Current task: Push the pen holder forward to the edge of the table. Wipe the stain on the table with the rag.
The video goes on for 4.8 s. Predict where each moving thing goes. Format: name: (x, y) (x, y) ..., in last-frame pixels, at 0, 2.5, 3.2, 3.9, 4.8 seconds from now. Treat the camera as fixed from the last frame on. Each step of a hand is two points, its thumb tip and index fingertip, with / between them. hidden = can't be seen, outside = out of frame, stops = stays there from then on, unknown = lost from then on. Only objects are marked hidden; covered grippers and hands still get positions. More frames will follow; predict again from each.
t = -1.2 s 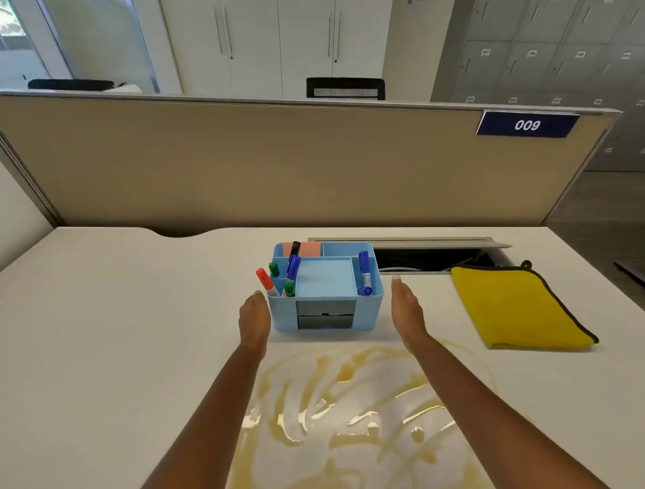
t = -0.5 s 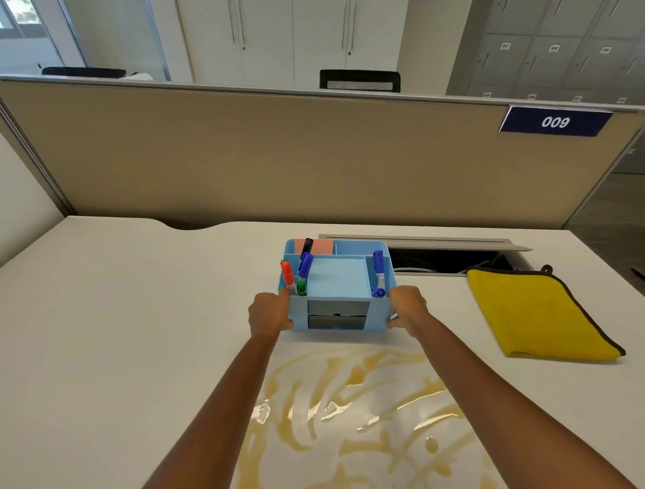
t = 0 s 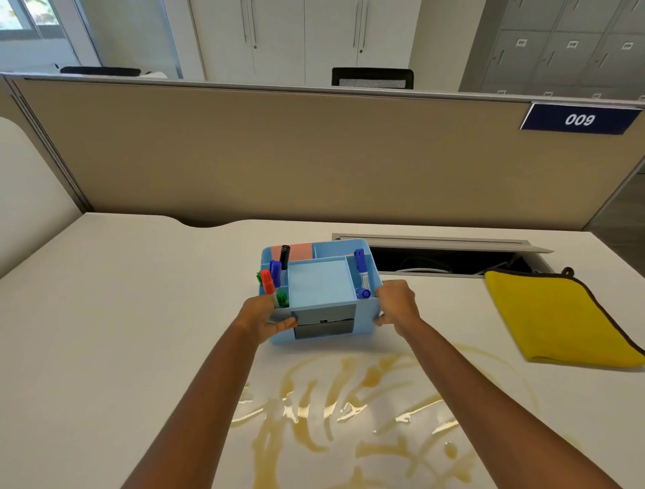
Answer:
light blue pen holder: (319, 291) (276, 257) stops
yellow rag with black trim: (559, 319) (559, 319) (522, 288) (410, 363) (486, 356)
left hand: (279, 307)/(281, 297) (284, 352)/(268, 342) (285, 371)/(263, 353) (248, 386)/(231, 368) (241, 388)/(229, 369)
right hand: (372, 293)/(374, 293) (524, 345)/(538, 334) (551, 237)/(549, 250) (374, 355)/(380, 341) (441, 340)/(483, 322)

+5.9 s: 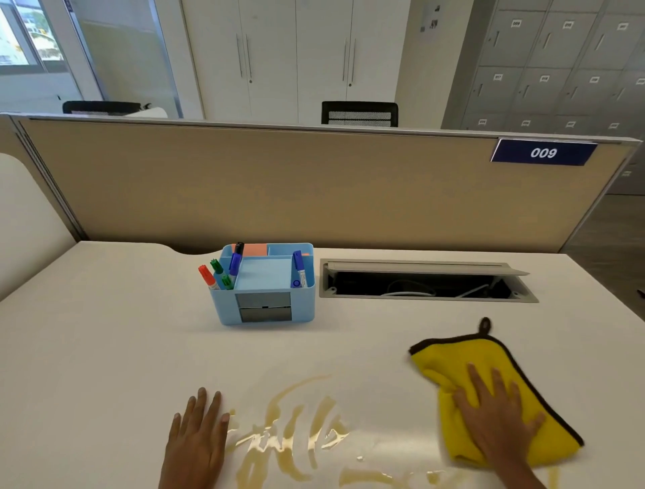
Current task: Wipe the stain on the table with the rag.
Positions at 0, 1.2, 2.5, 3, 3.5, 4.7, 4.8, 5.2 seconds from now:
yellow rag with black trim: (494, 399) (569, 419) (321, 399) (273, 437) (228, 418) outside (301, 474) (181, 464)
left hand: (233, 402)/(219, 415) (234, 414)/(220, 402) (228, 396)/(222, 369) (332, 488)/(319, 390) (273, 418)/(254, 362) (303, 479)/(289, 422) (341, 461)/(327, 411) (228, 436)/(223, 411)
right hand: (452, 388)/(471, 362) (520, 397)/(535, 382) (295, 406)/(292, 377) (423, 386)/(421, 367) (445, 397)/(451, 366) stops

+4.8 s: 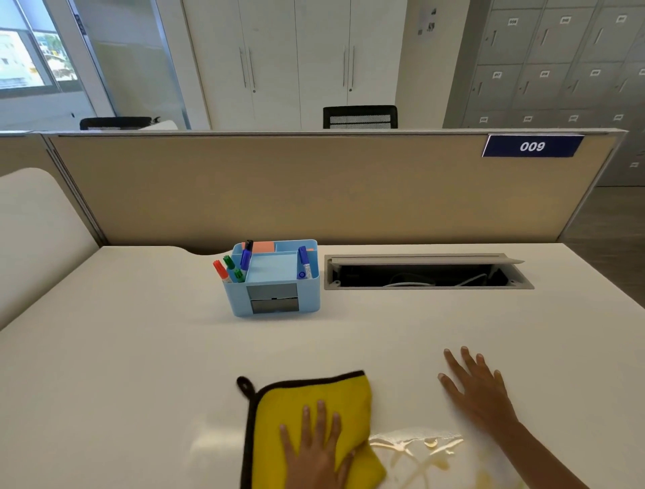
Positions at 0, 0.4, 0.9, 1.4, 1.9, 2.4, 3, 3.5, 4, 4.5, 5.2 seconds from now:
yellow rag with black trim: (311, 441) (205, 432) (365, 462) (334, 435) (399, 393) (558, 472) (419, 431) outside outside (554, 453) (471, 443)
left hand: (346, 427)/(333, 386) (245, 405)/(240, 389) (405, 455)/(381, 451) (264, 435)/(249, 416) (251, 437)/(231, 422) (278, 442)/(282, 412) (293, 455)/(292, 417) (285, 479)/(287, 438) (305, 459)/(308, 424) (277, 412)/(259, 401) (279, 403)/(262, 384)
right hand: (440, 376)/(448, 346) (441, 376)/(448, 346) (426, 371)/(433, 348) (280, 485)/(318, 446) (354, 416)/(369, 382) (496, 447)/(521, 411) (375, 440)/(383, 412) (508, 478)/(550, 450) outside/(388, 422) (496, 413)/(543, 398) (438, 450)/(454, 396)

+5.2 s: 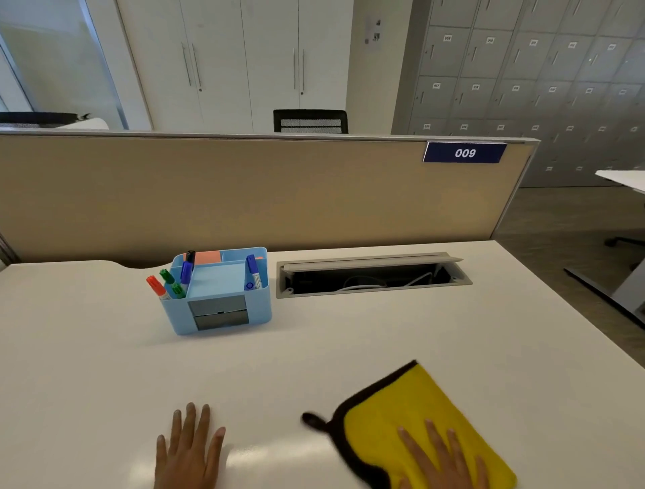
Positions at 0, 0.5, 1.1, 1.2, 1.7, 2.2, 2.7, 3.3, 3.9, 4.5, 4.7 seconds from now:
yellow rag with black trim: (418, 444) (389, 352) (351, 344) (374, 335) (494, 427) (379, 472) (372, 457) (362, 460) (324, 483) outside outside
left hand: (222, 430)/(208, 408) (230, 424)/(217, 400) (226, 412)/(227, 379) (226, 414)/(223, 382) (233, 415)/(217, 418) (277, 439)/(251, 408) (383, 446)/(362, 401) outside/(375, 421) outside/(331, 413) outside/(294, 443) outside/(342, 445)
right hand: (388, 456)/(402, 398) (356, 354)/(371, 327) (349, 337)/(346, 315) (372, 328)/(370, 307) (479, 414)/(488, 385) (359, 479)/(385, 419) (350, 465)/(340, 434) (467, 437)/(464, 444) (468, 448)/(465, 425) (469, 452)/(466, 423) (460, 439)/(462, 434)

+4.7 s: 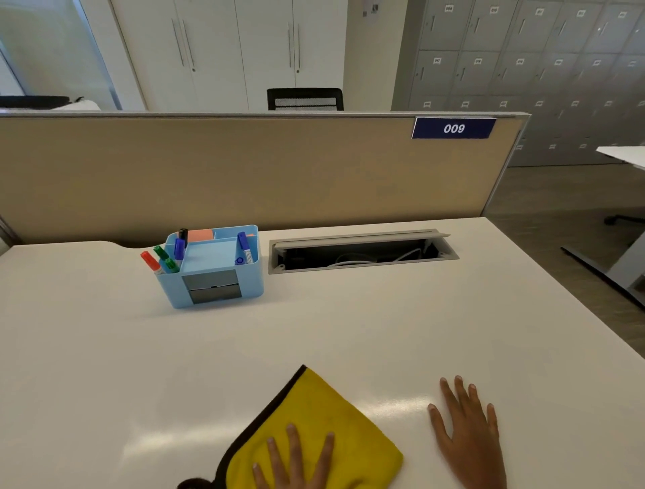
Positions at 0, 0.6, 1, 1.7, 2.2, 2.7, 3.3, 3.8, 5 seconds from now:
yellow rag with black trim: (308, 449) (207, 392) (250, 349) (210, 448) (150, 447) (349, 452) (353, 452) (445, 431) (325, 400)
left hand: (364, 471)/(323, 400) (243, 376)/(237, 355) (274, 345)/(263, 334) (244, 436)/(230, 395) (184, 425)/(177, 392) (405, 407)/(365, 377) (242, 431)/(236, 423) (214, 418)/(197, 433) (224, 387)/(213, 415)
right hand: (430, 393)/(437, 393) (429, 386)/(433, 354) (422, 394)/(434, 393) (423, 411)/(443, 387) (432, 416)/(444, 382) (434, 409)/(445, 384) (298, 472)/(318, 417) (412, 453)/(425, 387) (305, 390)/(316, 349)

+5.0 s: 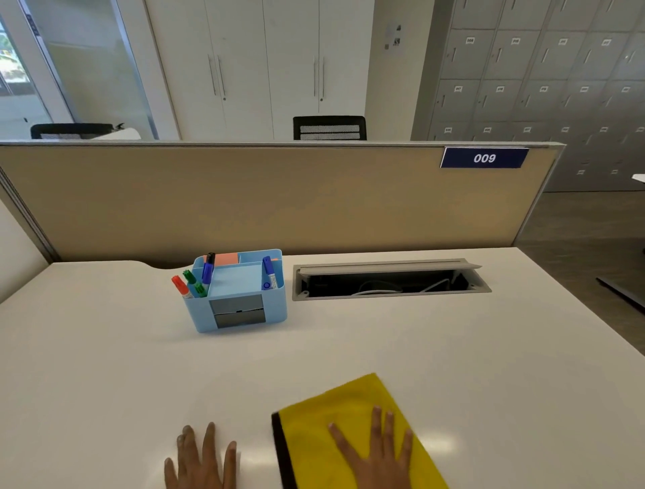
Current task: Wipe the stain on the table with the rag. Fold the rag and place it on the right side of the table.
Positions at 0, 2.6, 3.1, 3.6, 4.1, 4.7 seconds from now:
yellow rag with black trim: (355, 447) (310, 441) (308, 432) (346, 418) (450, 352) (480, 329)
left hand: (249, 425)/(233, 452) (294, 424)/(286, 444) (209, 473)/outside (299, 405)/(286, 404) (408, 339)/(400, 334) (449, 334)/(434, 310)
right hand: (333, 433)/(345, 388) (279, 432)/(304, 385) (366, 428)/(370, 417) (395, 415)/(394, 410) (498, 343)/(497, 341) (515, 324)/(528, 314)

